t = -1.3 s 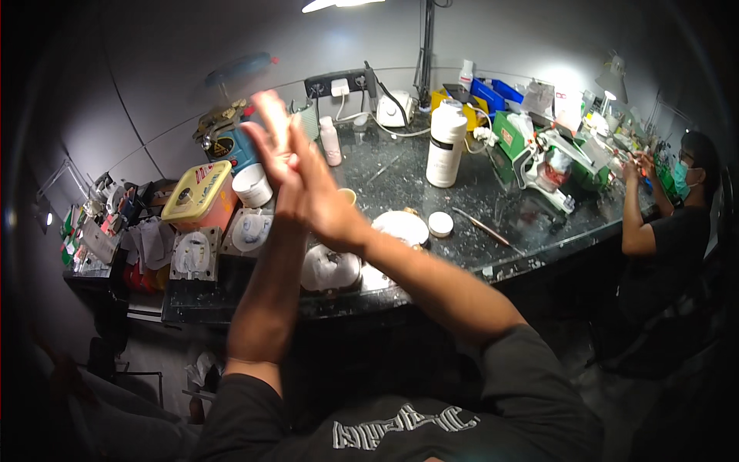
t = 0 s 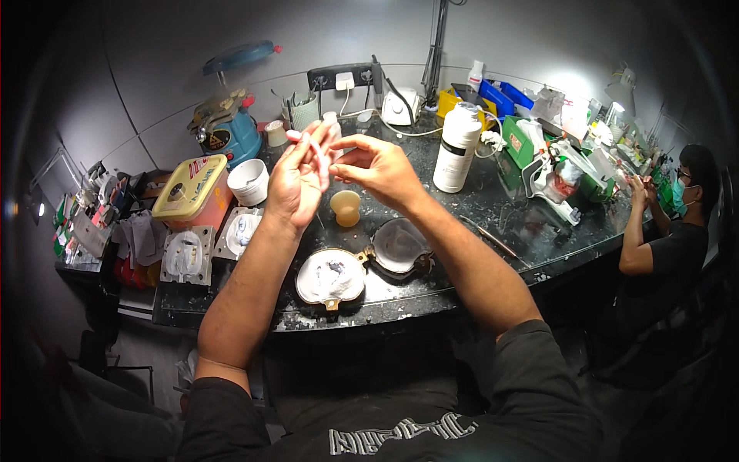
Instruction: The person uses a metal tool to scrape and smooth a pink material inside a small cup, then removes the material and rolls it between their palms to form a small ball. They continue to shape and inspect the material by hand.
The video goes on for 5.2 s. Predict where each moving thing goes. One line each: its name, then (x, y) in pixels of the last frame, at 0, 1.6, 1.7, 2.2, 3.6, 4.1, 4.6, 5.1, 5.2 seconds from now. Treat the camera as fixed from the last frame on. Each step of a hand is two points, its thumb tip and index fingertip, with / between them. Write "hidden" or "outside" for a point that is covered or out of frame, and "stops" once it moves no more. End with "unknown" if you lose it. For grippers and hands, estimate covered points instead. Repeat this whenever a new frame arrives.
pink acrylic dough: (318, 151) (344, 169) (342, 173) (348, 159) (345, 170) (344, 164) (342, 171) stops
left hand: (302, 135)/(314, 123) (352, 174)/(362, 176) (354, 173)/(356, 177) (339, 165)/(340, 152) (353, 175)/(334, 141) (338, 168)/(348, 164) (335, 160)/(349, 159) (332, 162)/(347, 165) (329, 161)/(345, 165)
right hand: (329, 170)/(330, 146) (354, 167)/(351, 165) (359, 162)/(355, 163) (358, 151)/(348, 157) (358, 156)/(354, 167) (358, 161)/(354, 154) (358, 159)/(360, 158) (362, 157)/(356, 153) (357, 164)/(354, 156)

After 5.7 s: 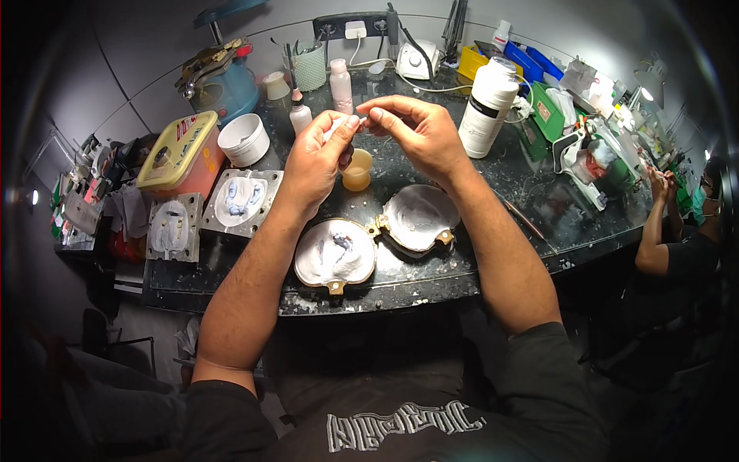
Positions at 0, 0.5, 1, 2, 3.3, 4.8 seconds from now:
pink acrylic dough: (338, 126) (325, 110) (304, 128) (392, 138) hidden (349, 112)
left hand: (352, 116)/(362, 129) (316, 107)/(330, 123) (304, 108)/(318, 116) (377, 129)/(393, 76) (309, 35)/(336, 23) (332, 102)/(350, 118)
right hand: (369, 122)/(364, 113) (403, 88)/(397, 89) (396, 112)/(396, 111) (388, 68)/(395, 11) (325, 44)/(320, 26) (367, 113)/(355, 90)

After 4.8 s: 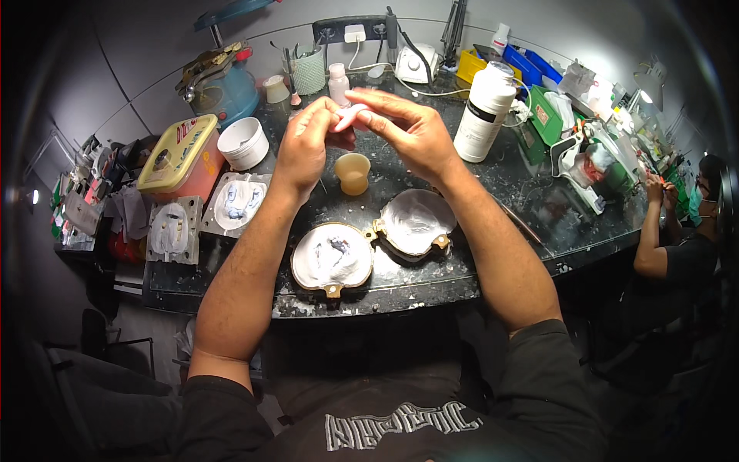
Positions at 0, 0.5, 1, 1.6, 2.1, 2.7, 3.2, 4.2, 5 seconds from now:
pink acrylic dough: (348, 117) (359, 110) (361, 110) (363, 118) (352, 112) (364, 105) (364, 120) hidden (260, 215)
left hand: (331, 106)/(348, 122) (353, 117)/(353, 102) (351, 114)/(351, 97) (350, 108)/(362, 106) (340, 102)/(350, 110) (368, 118)/(374, 114) (363, 125)/(377, 124) (272, 274)/(302, 197) (197, 200)/(248, 109)
right hand: (365, 117)/(353, 94) (372, 107)/(358, 102) (375, 102)/(365, 109) (369, 107)/(367, 115) (360, 125)/(355, 117) (373, 107)/(378, 129) (366, 113)/(365, 109) (298, 277)/(312, 166) (225, 308)/(265, 80)

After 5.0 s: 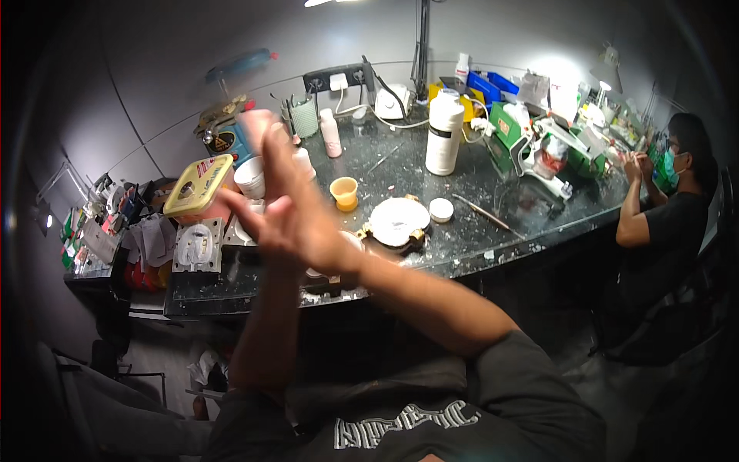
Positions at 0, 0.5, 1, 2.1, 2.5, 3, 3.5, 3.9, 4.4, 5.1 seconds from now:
pink acrylic dough: (278, 207) (294, 171) (304, 150) (332, 163) (337, 157) (339, 152) (325, 173) (310, 172) (285, 229) (247, 342)
left hand: (228, 208)/(266, 143) (230, 166)/(279, 125) (287, 138)/(303, 128) (341, 164)/(343, 160) (334, 155)/(342, 159) (327, 149)/(337, 156) (322, 147)/(345, 152) (298, 149)/(315, 150) (253, 400)/(224, 312) (170, 318)/(178, 222)
right hand: (258, 250)/(282, 121) (262, 164)/(273, 121) (314, 102)/(324, 103) (345, 158)/(343, 156) (345, 157)/(347, 152) (353, 145)/(348, 147) (336, 162)/(334, 158) (319, 184)/(312, 157) (266, 404)/(229, 279) (275, 398)/(248, 290)

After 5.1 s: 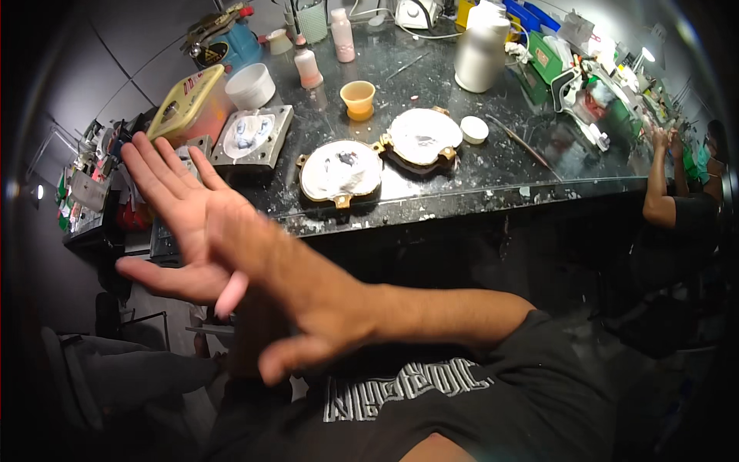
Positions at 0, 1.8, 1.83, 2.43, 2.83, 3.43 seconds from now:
pink acrylic dough: (232, 292) (347, 173) (347, 173) (314, 179) (313, 192) (309, 199)
left hand: (140, 271)/(144, 146) (346, 198)/(350, 183) (346, 198)/(351, 186) (312, 181)/(326, 173) (335, 191)/(325, 166) (318, 187)/(324, 180)
right hand: (269, 363)/(231, 223) (356, 162)/(350, 156) (359, 162)/(350, 155) (344, 177)/(338, 159) (344, 179)/(340, 172) (349, 182)/(340, 173)

